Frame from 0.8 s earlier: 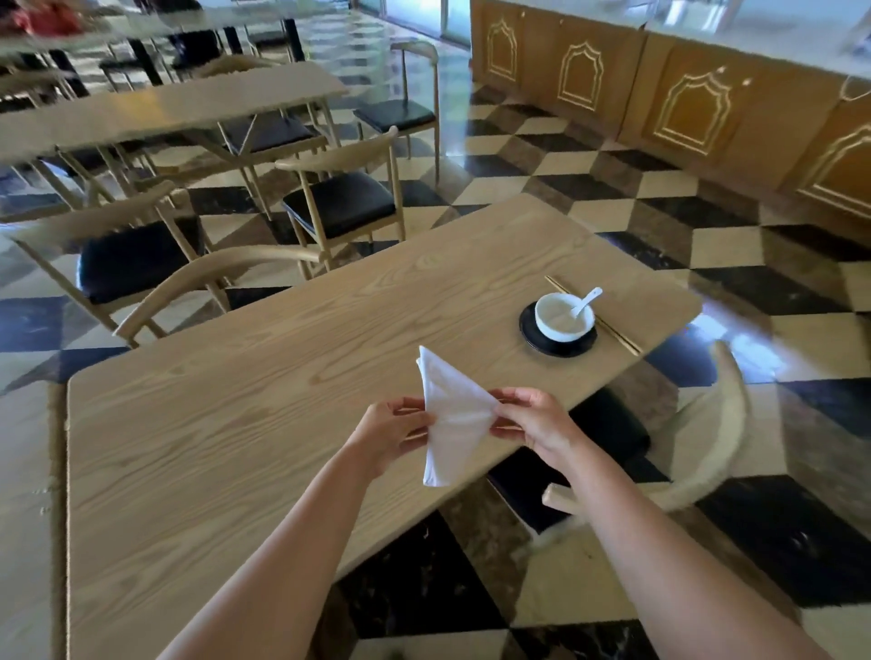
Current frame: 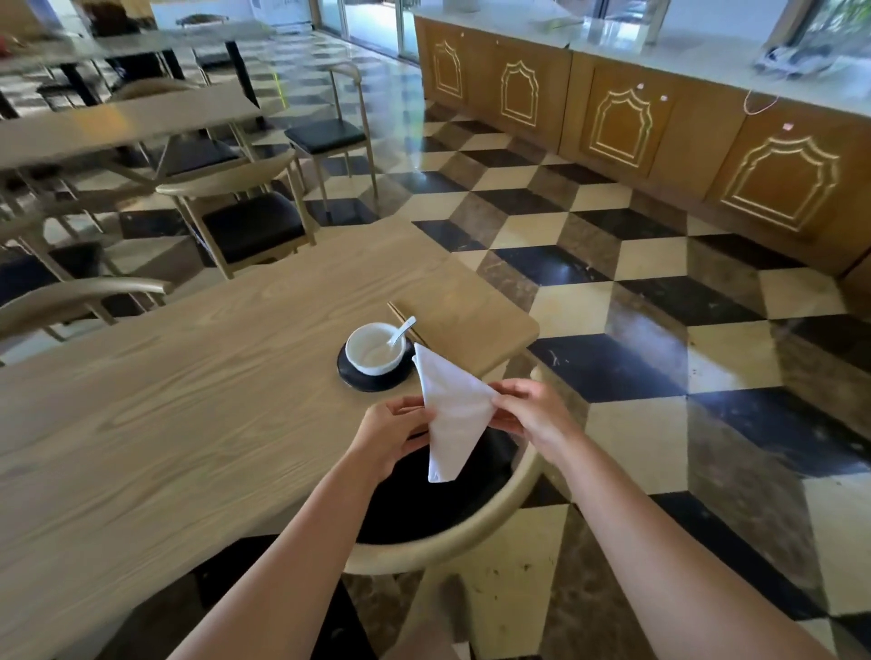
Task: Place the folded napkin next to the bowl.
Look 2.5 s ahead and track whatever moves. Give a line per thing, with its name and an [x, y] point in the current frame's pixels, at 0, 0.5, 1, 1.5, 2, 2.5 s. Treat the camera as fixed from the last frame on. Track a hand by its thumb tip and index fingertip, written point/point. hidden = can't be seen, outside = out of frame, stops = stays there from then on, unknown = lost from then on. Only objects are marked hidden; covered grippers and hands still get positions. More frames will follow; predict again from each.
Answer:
folded white napkin: [455, 411] [483, 319] [464, 320] stops
left hand: [433, 412]/[438, 403] [475, 337]/[476, 319] [466, 336]/[457, 322] [465, 336]/[438, 309] [482, 353]/[451, 307] [483, 349]/[451, 306]
right hand: [490, 398]/[483, 390] [509, 306]/[508, 299] [483, 310]/[478, 304] [475, 325]/[470, 309] [473, 337]/[461, 308] [470, 335]/[460, 305]

